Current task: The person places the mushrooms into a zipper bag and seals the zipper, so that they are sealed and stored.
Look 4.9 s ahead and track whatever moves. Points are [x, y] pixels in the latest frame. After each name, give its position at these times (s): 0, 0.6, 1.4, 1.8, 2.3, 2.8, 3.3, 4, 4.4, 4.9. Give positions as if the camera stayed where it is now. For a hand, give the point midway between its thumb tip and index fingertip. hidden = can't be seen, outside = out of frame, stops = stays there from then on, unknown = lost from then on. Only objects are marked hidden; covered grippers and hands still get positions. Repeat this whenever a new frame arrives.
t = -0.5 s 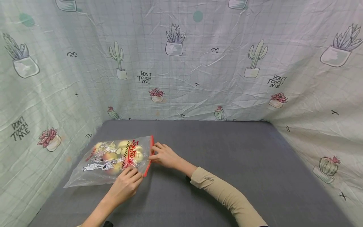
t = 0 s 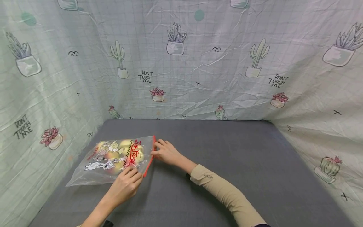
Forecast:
clear printed zipper bag with red seal: [116, 160] [118, 159] [120, 159] [121, 159] [121, 160] [120, 160] [119, 161] [120, 161] [121, 163] [123, 164]
left hand: [140, 178] [141, 179] [143, 178] [143, 179] [142, 182] [138, 182] [135, 184] [137, 184] [141, 186] [151, 190]
right hand: [150, 157] [153, 153] [155, 148] [157, 146] [158, 146] [158, 145] [160, 144] [161, 143] [160, 145] [162, 153]

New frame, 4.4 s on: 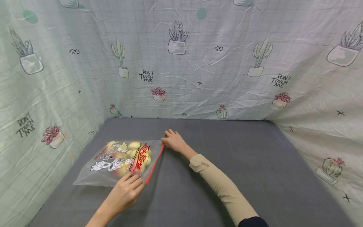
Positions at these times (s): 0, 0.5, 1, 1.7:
left hand: [141, 185] [151, 190] [155, 189] [160, 183]
right hand: [161, 144] [163, 152] [171, 155] [184, 154]

